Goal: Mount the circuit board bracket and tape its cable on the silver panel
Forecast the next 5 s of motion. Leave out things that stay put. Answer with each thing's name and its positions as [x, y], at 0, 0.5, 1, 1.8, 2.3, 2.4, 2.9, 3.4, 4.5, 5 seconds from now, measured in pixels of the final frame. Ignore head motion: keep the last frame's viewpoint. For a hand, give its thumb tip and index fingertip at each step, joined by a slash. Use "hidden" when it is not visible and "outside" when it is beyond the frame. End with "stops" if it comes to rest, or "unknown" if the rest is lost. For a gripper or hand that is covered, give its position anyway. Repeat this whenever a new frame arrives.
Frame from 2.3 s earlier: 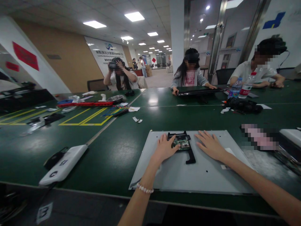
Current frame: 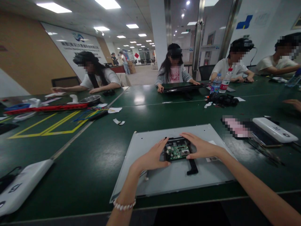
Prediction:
short white tape piece: [122, 123] [122, 123] [122, 123] hidden hidden hidden hidden hidden [172, 131] [171, 135]
left hand: [168, 164]/[168, 139] [168, 164]/[168, 139] [169, 162]/[168, 139] [127, 130]/[127, 124] [120, 124]/[123, 124] [120, 124]/[123, 125] [124, 128]/[127, 129] [127, 129]/[129, 130] [170, 136]/[172, 135] [170, 137]/[171, 139]

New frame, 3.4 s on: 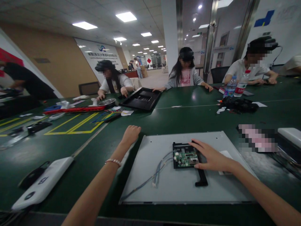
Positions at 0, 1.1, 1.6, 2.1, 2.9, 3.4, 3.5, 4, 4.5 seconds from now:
short white tape piece: hidden [181, 136] [180, 141] [179, 141] stops
long white tape strip: [130, 127] [130, 127] [130, 127] [130, 127] [133, 128] [132, 128] [132, 129] [142, 140] [159, 158]
left hand: [138, 131]/[140, 132] [179, 142]/[182, 140] [180, 143]/[180, 145] [179, 144]/[179, 146] [136, 129]/[136, 127] [134, 133]/[131, 127] [133, 132]/[131, 128] [134, 127]/[137, 126] [160, 174]/[166, 169]

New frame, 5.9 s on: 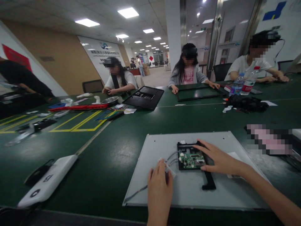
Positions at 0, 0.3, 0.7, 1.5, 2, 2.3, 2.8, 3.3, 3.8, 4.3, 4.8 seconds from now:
silver metal panel: [193, 168] [193, 168] [193, 168] [193, 168] [189, 168] [182, 165] [167, 159] [157, 159] [148, 157] [142, 155] [141, 153]
long white tape strip: [168, 169] [167, 171] [163, 172] [88, 169] stops
left hand: [166, 172]/[166, 162] [167, 173]/[167, 163] [167, 174]/[166, 165] [139, 186]/[133, 175] [133, 179]/[126, 170] [123, 169]/[117, 163] [111, 162]/[107, 158] [102, 165]/[92, 164] [104, 166]/[93, 165] [108, 166]/[98, 164] [114, 167]/[105, 162]

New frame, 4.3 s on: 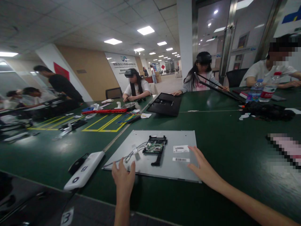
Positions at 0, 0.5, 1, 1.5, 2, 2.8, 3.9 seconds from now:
black circuit board bracket with cable: [155, 146] [155, 146] [155, 145] [150, 137] [150, 136] [148, 136] [148, 139]
left hand: [131, 161]/[122, 159] [136, 162]/[129, 157] [160, 157]/[156, 146] [155, 143]/[152, 138] [155, 138]/[151, 135] [158, 128]/[154, 132] [125, 154]/[121, 148]
right hand: [190, 164]/[189, 148] [178, 175]/[176, 160] stops

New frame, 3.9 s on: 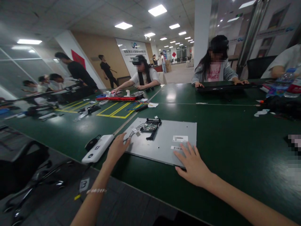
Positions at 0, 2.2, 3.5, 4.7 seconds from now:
silver metal panel: [160, 140] [162, 145] [205, 159] [207, 159]
left hand: [130, 139]/[127, 133] [132, 125]/[132, 127] [160, 136]/[161, 134] [182, 151]/[184, 126]
right hand: [176, 168]/[175, 153] [205, 141]/[203, 133] [290, 158]/[277, 148] [219, 154]/[218, 128]

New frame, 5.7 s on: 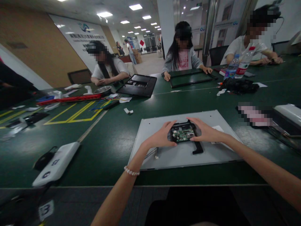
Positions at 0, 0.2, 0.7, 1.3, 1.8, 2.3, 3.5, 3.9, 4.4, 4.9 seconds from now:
short white tape piece: [131, 112] [131, 112] [131, 112] hidden hidden hidden [181, 117] [186, 121] [186, 122] [185, 124]
left hand: [176, 146]/[177, 120] [176, 147]/[177, 121] [173, 151]/[176, 124] [131, 113]/[133, 115] [130, 113]/[132, 114] [132, 112]/[133, 113] [179, 120]/[182, 120] [185, 125]/[187, 126] [187, 125]/[187, 127] [135, 112]/[136, 109]
right hand: [192, 140]/[186, 118] [192, 141]/[186, 119] [193, 143]/[187, 124] [191, 140]/[186, 124] [191, 140]/[186, 124] [191, 138]/[187, 121] [193, 140]/[190, 116] [193, 140]/[189, 117] [193, 141]/[190, 119] [195, 131]/[193, 115]

